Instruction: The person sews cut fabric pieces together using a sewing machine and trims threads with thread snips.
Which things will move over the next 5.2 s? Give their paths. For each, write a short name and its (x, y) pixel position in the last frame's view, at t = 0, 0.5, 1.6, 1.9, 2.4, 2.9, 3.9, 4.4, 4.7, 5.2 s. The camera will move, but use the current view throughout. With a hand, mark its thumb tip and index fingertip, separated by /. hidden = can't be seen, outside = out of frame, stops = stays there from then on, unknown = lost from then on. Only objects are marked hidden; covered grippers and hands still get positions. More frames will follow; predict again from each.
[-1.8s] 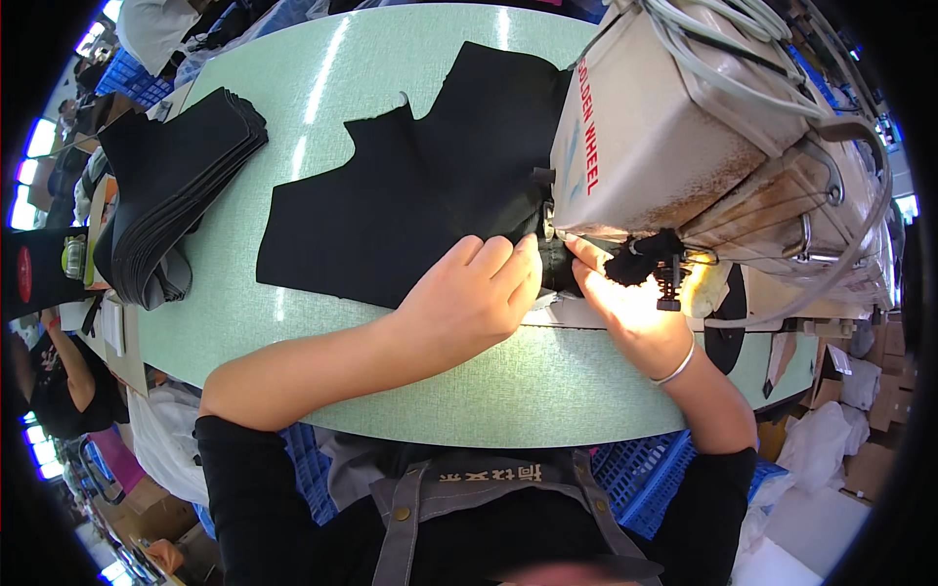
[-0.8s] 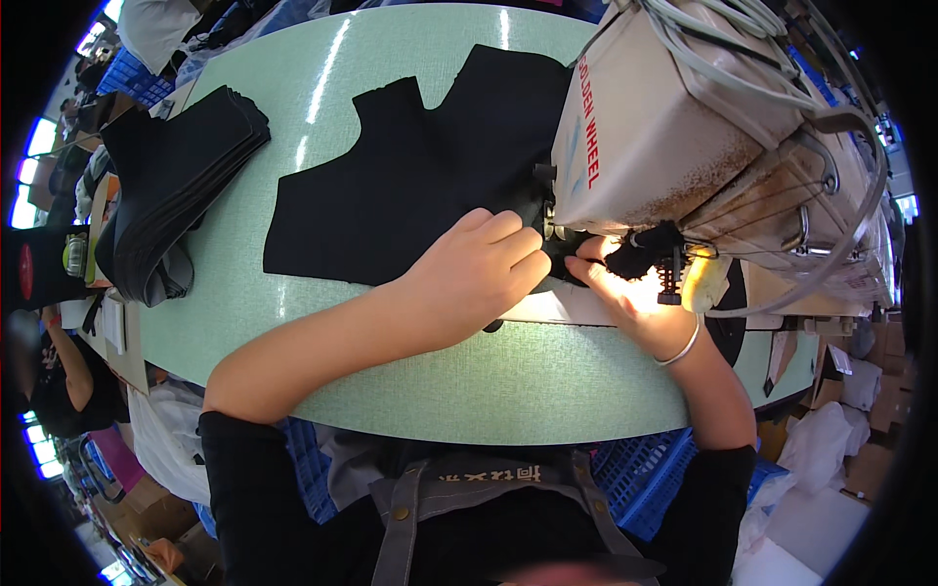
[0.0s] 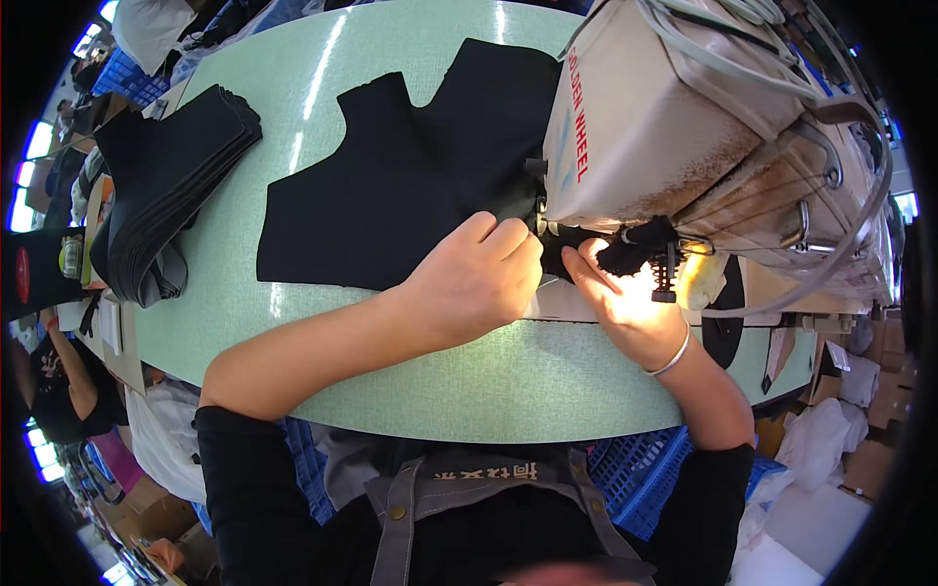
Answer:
left hand: (502, 280)/(494, 284) (512, 275)/(504, 268) (506, 271)/(506, 265) (504, 279)/(510, 272) (505, 273)/(506, 269) (515, 281)/(510, 279) (494, 275)/(490, 280) (490, 254)/(488, 249) (499, 270)/(495, 268) (505, 268)/(500, 270)
right hand: (578, 292)/(562, 251) (582, 274)/(567, 247) (587, 272)/(567, 240) (584, 278)/(564, 250) (586, 279)/(567, 243) (599, 256)/(577, 229) (593, 261)/(581, 221) (581, 257)/(577, 210) (587, 253)/(577, 223) (584, 256)/(572, 233)

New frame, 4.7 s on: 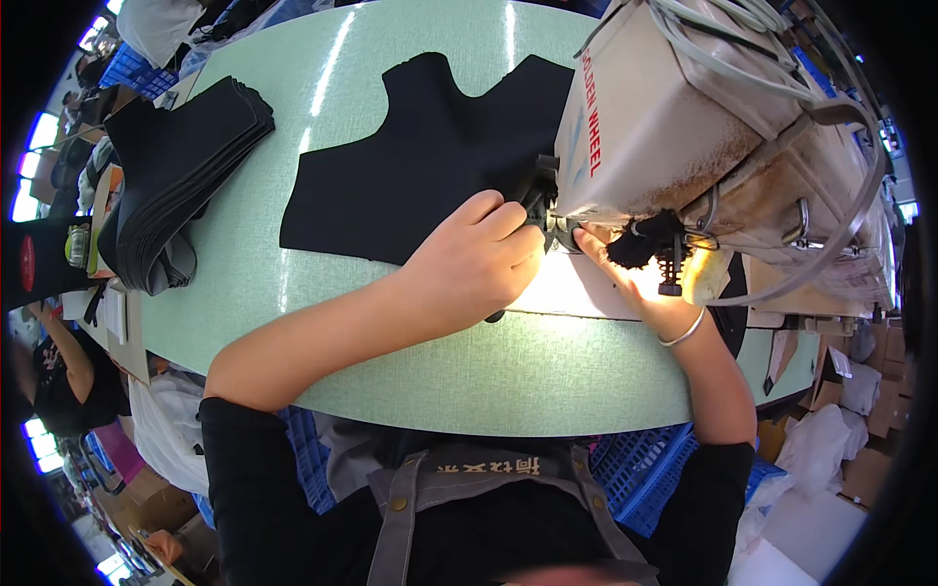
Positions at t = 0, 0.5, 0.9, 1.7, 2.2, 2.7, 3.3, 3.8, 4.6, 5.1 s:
black fabric panel with sewn edge: (432, 164) (431, 174) (431, 156) (437, 184) (449, 184) (453, 180) (456, 182) (462, 197) (489, 184) (488, 193)
left hand: (508, 264)/(504, 262) (513, 263)/(508, 265) (509, 253)/(519, 239) (519, 269)/(516, 267) (511, 285)/(511, 284) (510, 273)/(513, 268) (522, 278)/(520, 279) (353, 304)/(391, 256) (475, 287)/(478, 275) (490, 279)/(502, 262)
right hand: (594, 250)/(584, 221) (591, 253)/(579, 231) (642, 241)/(621, 206) (588, 272)/(570, 240) (593, 274)/(591, 252) (596, 257)/(591, 244) (591, 266)/(563, 242) (663, 248)/(658, 221) (621, 263)/(603, 238) (598, 268)/(586, 245)

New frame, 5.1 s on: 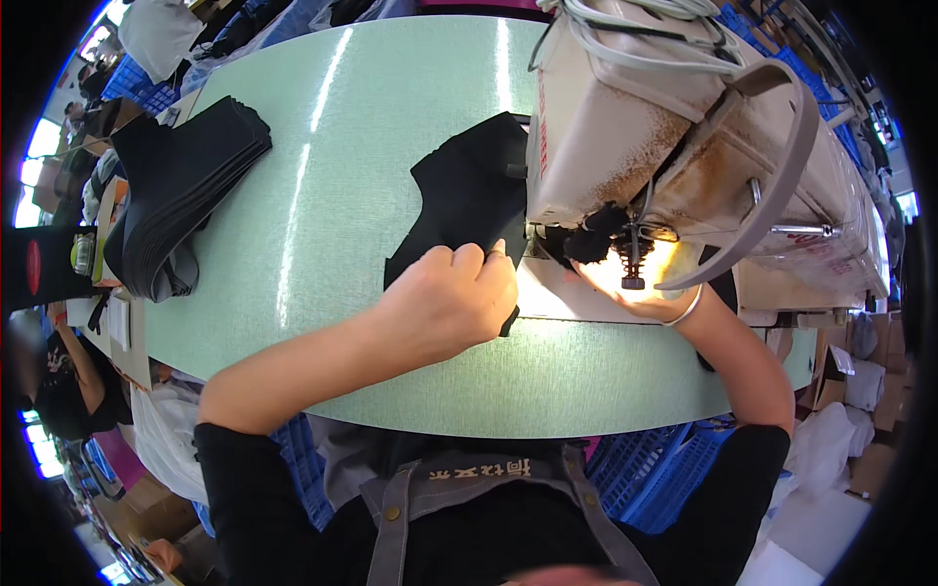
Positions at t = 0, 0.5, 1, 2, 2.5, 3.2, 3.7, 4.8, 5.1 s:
black fabric panel with sewn edge: (472, 205) (479, 214) (481, 196) (485, 182) (488, 191) (491, 202) (494, 198) (495, 194) (488, 170)
left hand: (476, 287)/(486, 270) (493, 294)/(510, 275) (503, 291)/(520, 272) (457, 269)/(474, 258) (477, 278)/(500, 252) (494, 293)/(505, 276) (487, 291)/(514, 268) (492, 291)/(517, 273) (503, 277)/(512, 269)
right hand: (583, 274)/(569, 252) (584, 288)/(553, 264) (564, 280)/(549, 257) (620, 269)/(619, 265) (596, 266)/(563, 239) (589, 300)/(557, 262) (578, 295)/(555, 262) (573, 294)/(549, 258) (573, 289)/(550, 259)

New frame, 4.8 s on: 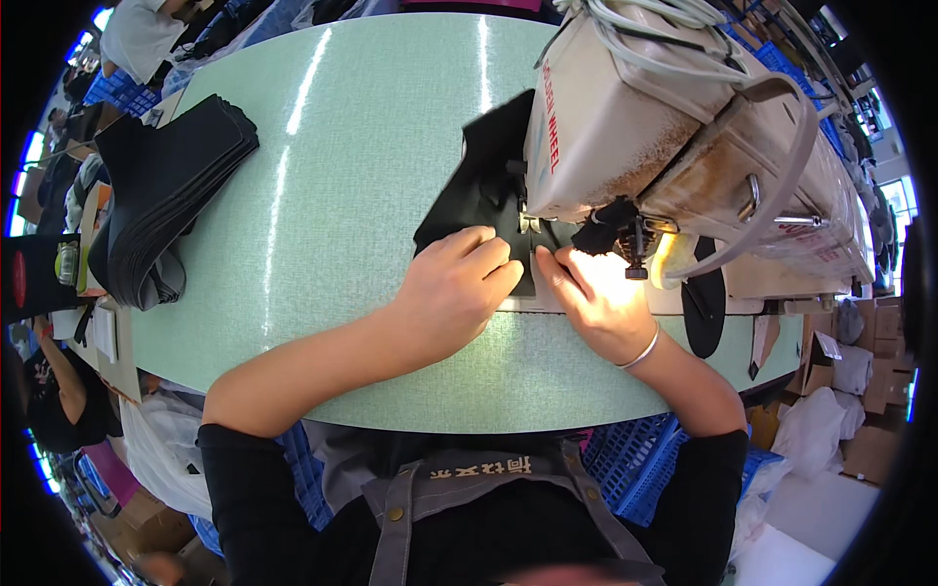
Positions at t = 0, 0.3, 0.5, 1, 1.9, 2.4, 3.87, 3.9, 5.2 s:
black fabric panel with sewn edge: (487, 190) (480, 166) (478, 154) (483, 156) (492, 170) (494, 162) (506, 179) (505, 178) (504, 169)
left hand: (486, 287)/(511, 269) (496, 273)/(505, 264) (495, 261)/(502, 253) (496, 265)/(509, 254) (497, 264)/(502, 252) (493, 257)/(505, 246) (495, 251)/(504, 239) (495, 250)/(505, 238) (457, 200)/(476, 190)
right hand: (566, 288)/(542, 253) (566, 283)/(543, 254) (569, 278)/(544, 245) (576, 274)/(550, 248) (580, 287)/(552, 261) (622, 258)/(615, 236) (572, 288)/(537, 254) (570, 289)/(536, 254) (590, 240)/(564, 229)

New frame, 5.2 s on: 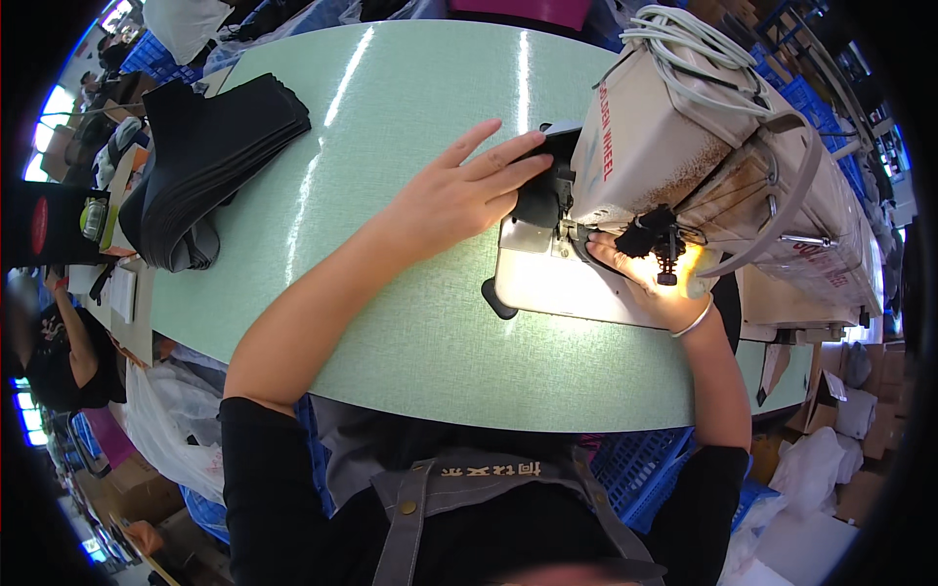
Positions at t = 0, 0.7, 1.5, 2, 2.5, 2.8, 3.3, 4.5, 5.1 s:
black fabric panel with sewn edge: (545, 179) (543, 182) (544, 190) (547, 192) (546, 166) (547, 151) (553, 152) stops
large black cut fabric panel: hidden hidden hidden hidden hidden hidden hidden (220, 126) (242, 210)
left hand: (499, 203)/(518, 195) (515, 285)/(513, 280) (507, 280)/(497, 281) (519, 296)/(540, 273) (526, 278)/(543, 245) (531, 260)/(546, 222) (527, 248)/(542, 220) (233, 134)/(221, 135) (321, 240)/(320, 216)
right hand: (619, 255)/(596, 242) (603, 273)/(586, 251) (610, 283)/(606, 265) (598, 300)/(579, 271) (603, 286)/(578, 257) (606, 272)/(579, 237) (603, 263)/(580, 238) (708, 184)/(727, 177) (661, 233)/(653, 214)

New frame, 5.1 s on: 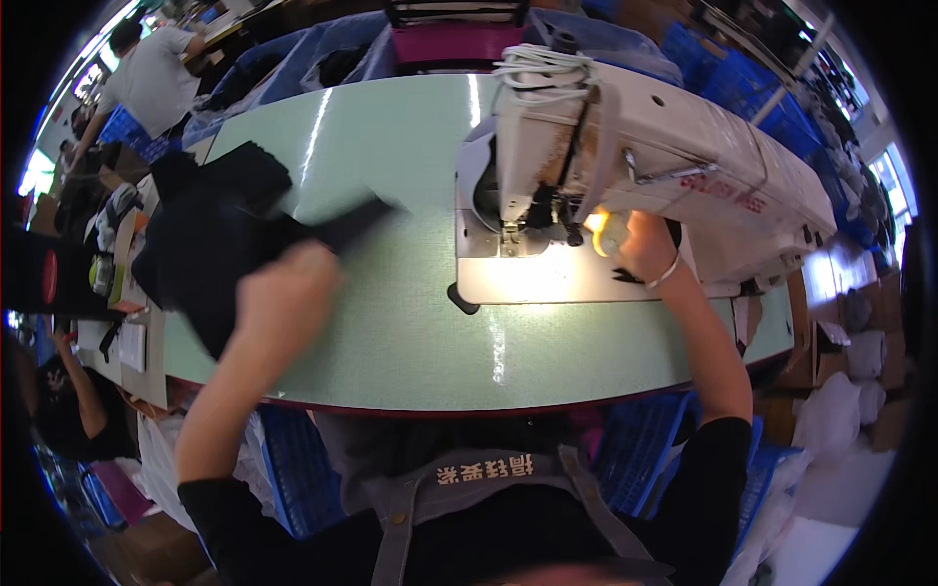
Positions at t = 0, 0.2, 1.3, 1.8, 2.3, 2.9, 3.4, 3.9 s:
large black cut fabric panel: (242, 256) (330, 333) (416, 380) (420, 361) (419, 361) (438, 358) (441, 353) (427, 325)
black sole-shaped fabric piece: (649, 252) (591, 252) (606, 280) (612, 274) (610, 274) (611, 274) (591, 294) (560, 329)
left hand: (309, 277)/(306, 256) (405, 320)/(430, 281) (504, 343)/(502, 275) (507, 317)/(498, 265) (509, 314)/(497, 267) (493, 355)/(501, 255) (493, 350)/(499, 255) (490, 367)/(505, 273)
right hand: (600, 223)/(587, 208) (569, 270)/(545, 256) (548, 299)/(524, 268) (547, 276)/(524, 244) (550, 279)/(524, 248) (547, 276)/(539, 261) (550, 282)/(535, 262) (542, 298)/(526, 265)

